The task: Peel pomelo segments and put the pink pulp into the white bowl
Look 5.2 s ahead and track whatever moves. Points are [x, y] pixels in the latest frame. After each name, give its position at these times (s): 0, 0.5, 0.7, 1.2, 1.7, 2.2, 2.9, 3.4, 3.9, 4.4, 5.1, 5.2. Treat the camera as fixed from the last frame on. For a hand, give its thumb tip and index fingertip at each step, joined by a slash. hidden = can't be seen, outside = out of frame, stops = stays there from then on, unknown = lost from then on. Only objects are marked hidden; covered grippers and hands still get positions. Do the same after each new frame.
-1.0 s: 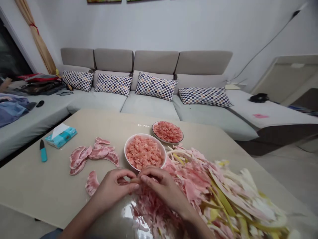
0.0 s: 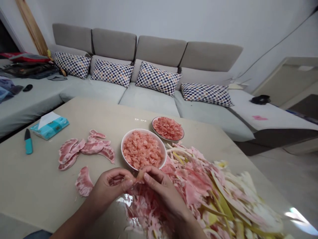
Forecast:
peeled pink pomelo segment: [139, 177] [136, 180] [136, 182] [136, 182] [131, 182] [128, 180] [129, 179] [126, 179] [115, 168] [126, 179] [129, 187] [128, 187]
left hand: [134, 181]/[133, 183] [135, 184]/[133, 186] [135, 186]/[134, 185] [134, 191]/[137, 176] [137, 197]/[137, 183] [135, 190]/[136, 176] [131, 184]/[130, 176] [128, 176]/[130, 181] [118, 165]/[119, 167] [130, 183]/[127, 179] [127, 189]/[132, 191] [127, 189]/[131, 191]
right hand: [144, 174]/[141, 179] [141, 176]/[139, 177] [142, 176]/[138, 177] [150, 170]/[145, 167] [145, 175]/[140, 162] [154, 166]/[153, 153] [140, 181]/[141, 164] [139, 190]/[134, 192] [136, 198]/[129, 201] [135, 190]/[136, 194] [136, 189]/[132, 190] [136, 192]/[129, 189]

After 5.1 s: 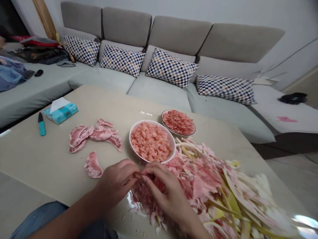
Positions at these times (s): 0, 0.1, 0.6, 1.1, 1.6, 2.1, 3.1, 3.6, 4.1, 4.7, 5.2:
peeled pink pomelo segment: [138, 175] [136, 175] [136, 173] [135, 172] [139, 173] [139, 169] [130, 156] [139, 170] [141, 168] [144, 167] [140, 168]
left hand: [135, 176]/[140, 179] [134, 176]/[139, 179] [137, 176]/[137, 172] [138, 178]/[139, 175] [140, 177]/[139, 175] [140, 174]/[138, 170] [131, 158]/[130, 155] [140, 176]/[140, 172] [140, 169]/[140, 169] [141, 171]/[144, 168] [139, 169]/[140, 171]
right hand: [145, 177]/[141, 178] [145, 180]/[138, 176] [148, 180]/[151, 191] [140, 176]/[137, 171] [142, 170]/[143, 173] [144, 170]/[143, 163] [148, 179]/[147, 187] [143, 171]/[141, 170] [149, 165]/[146, 164] [149, 161]/[148, 158] [143, 168]/[141, 164]

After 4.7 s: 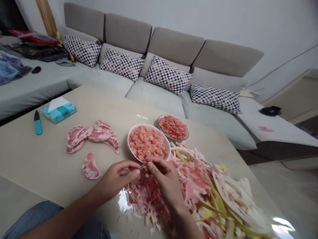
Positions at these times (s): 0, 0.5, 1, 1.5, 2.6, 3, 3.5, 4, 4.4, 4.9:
peeled pink pomelo segment: [142, 169] [139, 169] [137, 170] [139, 170] [136, 168] [148, 159] [149, 153] [143, 151] [151, 165] [154, 176]
left hand: [139, 172]/[141, 169] [138, 171]/[138, 173] [137, 173]/[137, 174] [137, 173]/[139, 175] [133, 169]/[136, 172] [143, 154]/[147, 156] [147, 151]/[150, 154] [144, 150]/[146, 151] [158, 165]/[156, 167] [159, 171]/[154, 171]
right hand: [147, 163]/[145, 160] [141, 170]/[139, 166] [140, 172]/[138, 167] [144, 171]/[143, 163] [139, 170]/[139, 164] [152, 161]/[151, 157] [151, 154]/[146, 150] [163, 155]/[156, 154] [166, 158]/[160, 153] [175, 154]/[167, 149]

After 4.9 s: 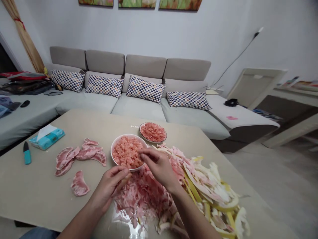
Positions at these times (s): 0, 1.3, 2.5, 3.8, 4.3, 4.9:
peeled pink pomelo segment: [127, 175] [130, 178] [129, 172] [121, 150] [122, 150] [117, 151]
left hand: [129, 169]/[129, 172] [131, 179]/[132, 174] [130, 176]/[127, 173] [120, 152]/[119, 149] [122, 152]/[121, 151] [119, 148]/[119, 149]
right hand: [141, 154]/[135, 152] [145, 179]/[142, 181] [130, 168]/[130, 173] [121, 147]/[122, 152] [123, 146]/[125, 152] [130, 147]/[129, 142]

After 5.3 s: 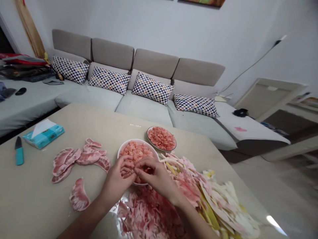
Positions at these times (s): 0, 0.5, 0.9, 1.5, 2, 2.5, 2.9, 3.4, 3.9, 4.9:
peeled pink pomelo segment: [134, 169] [136, 167] [136, 166] [136, 167] [137, 165] [132, 167] [130, 166] [137, 167] [138, 167] [140, 164]
left hand: [137, 172]/[133, 159] [134, 170]/[135, 169] [134, 167]/[132, 166] [134, 167]/[132, 166] [136, 165]/[136, 165] [135, 165]/[135, 169] [137, 167]/[134, 158] [134, 167]/[136, 167] [136, 168]/[137, 170] [137, 166]/[138, 169]
right hand: [135, 168]/[134, 171] [137, 166]/[135, 167] [138, 164]/[137, 164] [138, 160]/[140, 164] [140, 162]/[138, 161] [140, 164]/[136, 160] [146, 163]/[142, 157] [142, 165]/[138, 159] [146, 164]/[142, 157] [149, 162]/[143, 157]

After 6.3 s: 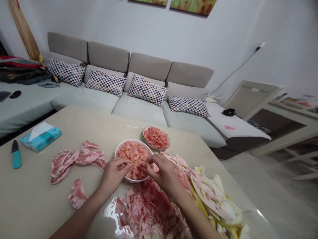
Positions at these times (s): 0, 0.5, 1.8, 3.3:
left hand: [130, 164]/[133, 162] [135, 151]/[134, 154] [134, 168]/[132, 154] [135, 165]/[137, 166]
right hand: [149, 163]/[148, 166] [171, 189]/[165, 183] [142, 160]/[140, 164] [142, 160]/[140, 161]

